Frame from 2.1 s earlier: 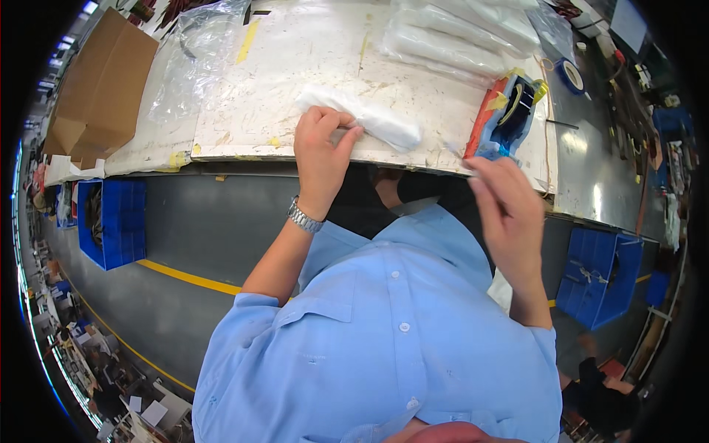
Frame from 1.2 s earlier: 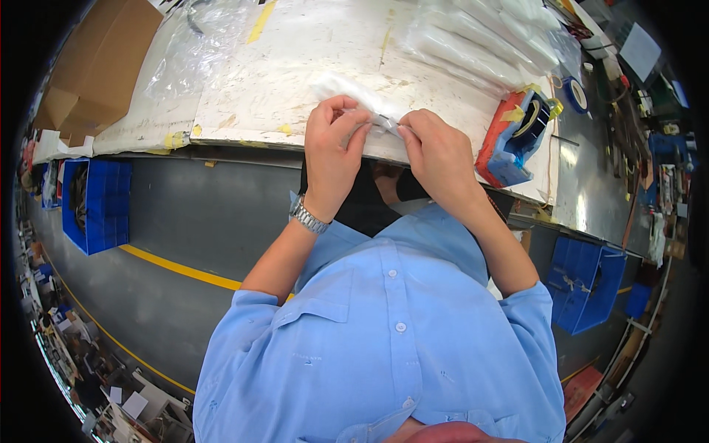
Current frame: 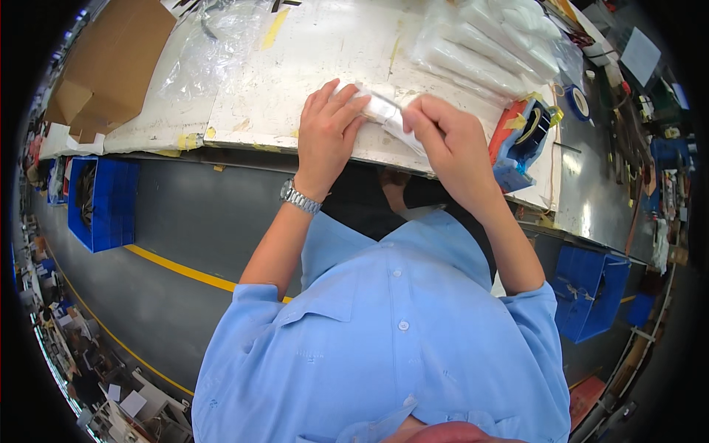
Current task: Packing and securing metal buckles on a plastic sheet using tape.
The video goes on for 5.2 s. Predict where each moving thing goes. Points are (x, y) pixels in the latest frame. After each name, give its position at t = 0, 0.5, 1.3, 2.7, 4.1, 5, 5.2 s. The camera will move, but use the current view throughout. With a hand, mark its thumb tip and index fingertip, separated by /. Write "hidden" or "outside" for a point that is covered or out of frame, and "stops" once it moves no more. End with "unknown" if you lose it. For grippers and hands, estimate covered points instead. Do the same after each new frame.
white wrapping sheet with gold buckles: (381, 113) (380, 116) (370, 103) (361, 110) (328, 74) (350, 67) (349, 68)
small thin knife: (392, 104) (500, 140) (588, 189) stops
left hand: (360, 118)/(368, 98) (358, 126)/(367, 118) (365, 132)/(371, 124) (345, 84)/(354, 78) (313, 89)/(309, 71) (319, 83)/(323, 63) (333, 85)/(333, 67)
right hand: (409, 118)/(414, 129) (583, 207)/(579, 203) (399, 129)/(399, 97) (373, 119)/(351, 114) (343, 81)/(333, 61) (361, 25)/(365, 21) (369, 48)/(374, 38)

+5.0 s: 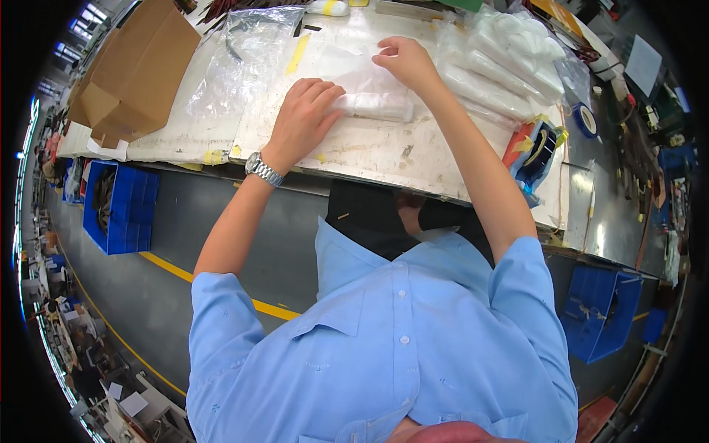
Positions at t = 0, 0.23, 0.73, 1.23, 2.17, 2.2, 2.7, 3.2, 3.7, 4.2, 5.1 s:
white wrapping sheet with gold buckles: (366, 97) (365, 99) (369, 108) (362, 119) (361, 84) (361, 79) (353, 73) (360, 75) (369, 83) (354, 69) (348, 70)
left hand: (337, 113)/(341, 94) (350, 115)/(350, 98) (348, 126)/(353, 105) (335, 148)/(340, 128) (314, 75)/(314, 78) (313, 71)/(314, 74) (314, 73)/(301, 74) (336, 89)/(337, 73) (315, 85)/(330, 79) (300, 62)/(296, 54) (341, 65)/(341, 57)
right hand: (375, 56)/(379, 52) (383, 79)/(387, 70) (385, 132)/(388, 116) (395, 111)/(405, 102) (402, 63)/(412, 62) (402, 59)/(412, 58) (394, 67)/(401, 59) (392, 99)/(389, 90) (414, 79)/(413, 69) (395, 109)/(383, 95) (370, 82)/(363, 78)

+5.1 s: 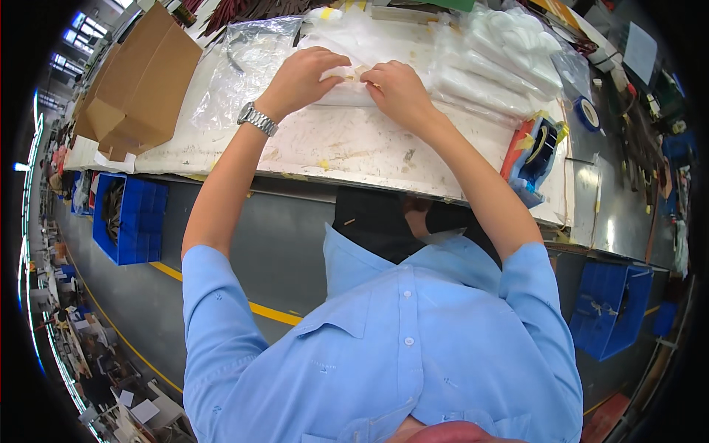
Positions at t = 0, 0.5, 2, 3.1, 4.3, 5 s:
white wrapping sheet with gold buckles: (349, 75) (341, 71) (357, 105) (350, 123) (347, 128) (353, 124)
left hand: (341, 71)/(341, 63) (261, 50)/(260, 41) (313, 153)/(313, 147) (308, 177)/(313, 157) (306, 205)/(310, 190) (368, 210)/(378, 199)
right hand: (371, 86)/(364, 83) (365, 90)/(364, 88) (428, 166)/(433, 158) (416, 188)/(412, 177) (443, 245)/(441, 233) (481, 264)/(480, 254)

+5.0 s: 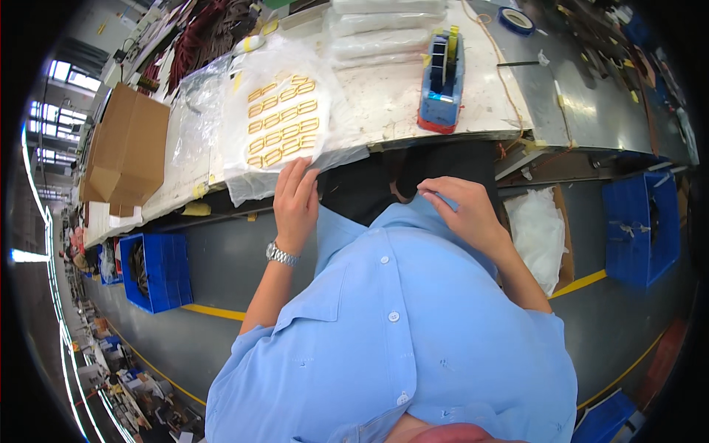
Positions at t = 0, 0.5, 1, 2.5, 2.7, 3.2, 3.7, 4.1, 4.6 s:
gold metal buckle: (308, 142) (308, 142) (308, 142) hidden hidden (319, 119) (423, 134) (427, 133) (431, 131)
strip of blue tape: hidden (436, 92) (438, 93) (442, 130) (439, 132) (431, 133) (429, 132) (432, 128) (430, 122)
left hand: (312, 183)/(316, 170) (355, 149)/(362, 139) (416, 161)/(422, 155) (308, 142)/(307, 136) (310, 149)/(313, 139) (316, 117)/(314, 117) (423, 124)/(418, 132) (429, 125)/(422, 132) (429, 125)/(422, 134)
right hand: (430, 195)/(425, 186) (461, 91)/(452, 99) (434, 95)/(440, 100) (435, 144)/(429, 140) (436, 144)/(429, 140) (430, 145)/(420, 142) (428, 148)/(417, 142) (428, 151)/(417, 137) (425, 140)/(416, 138)

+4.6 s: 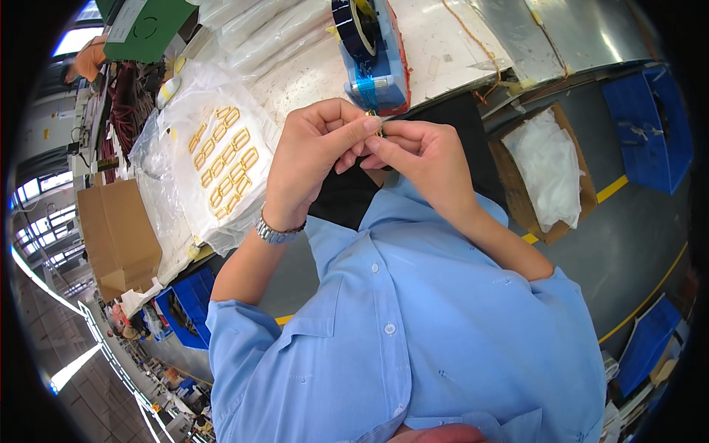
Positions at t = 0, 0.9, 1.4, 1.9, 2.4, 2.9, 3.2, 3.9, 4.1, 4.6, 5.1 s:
gold metal buckle: (377, 125) (378, 126) (377, 122) (367, 112) (369, 105) (373, 113) (377, 123) (375, 112) (376, 110) (375, 109) (379, 105)
strip of blue tape: (372, 111) (374, 108) (373, 103) (370, 96) (368, 91) (374, 97) (375, 106) (370, 99) (370, 97) (374, 102) (382, 99)
left hand: (371, 118)/(368, 131) (370, 122)/(382, 119) (365, 118)/(383, 125) (360, 114)/(376, 119) (367, 127)/(374, 132) (374, 131)/(373, 122) (374, 143)/(376, 136) (371, 112)/(372, 127) (372, 112)/(374, 123) (358, 119)/(363, 107) (371, 123)/(375, 106)
right hand: (372, 141)/(363, 137) (381, 140)/(367, 141) (381, 151)/(374, 142) (363, 135)/(359, 110) (369, 121)/(358, 107) (374, 126)/(364, 121) (384, 133)/(370, 139) (377, 128)/(365, 107) (375, 128)/(364, 114) (384, 119)/(370, 115) (391, 117)/(371, 116)

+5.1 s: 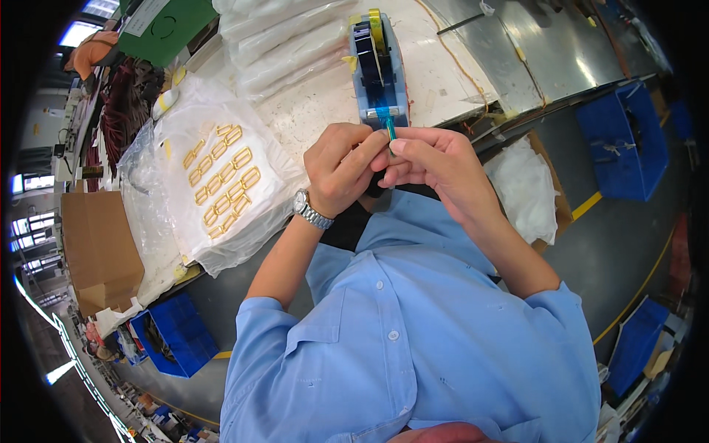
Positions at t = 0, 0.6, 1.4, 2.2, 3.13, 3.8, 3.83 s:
gold metal buckle: (391, 132) (391, 147) (381, 134) (372, 179) (363, 181) (322, 140) (319, 134)
strip of blue tape: (390, 127) (390, 140) (382, 128) (363, 174) (362, 175) (321, 136) (318, 130)
left hand: (375, 149)/(384, 133) (380, 161)/(384, 144) (379, 149)/(378, 140) (371, 190)/(371, 184) (363, 193)/(351, 169) (327, 145)/(317, 127) (322, 137)/(312, 120)
right hand: (401, 143)/(379, 142) (398, 149)/(381, 158) (379, 142)/(374, 141) (384, 186)/(378, 172) (387, 161)/(369, 184) (373, 174)/(361, 176) (374, 176)/(361, 176)

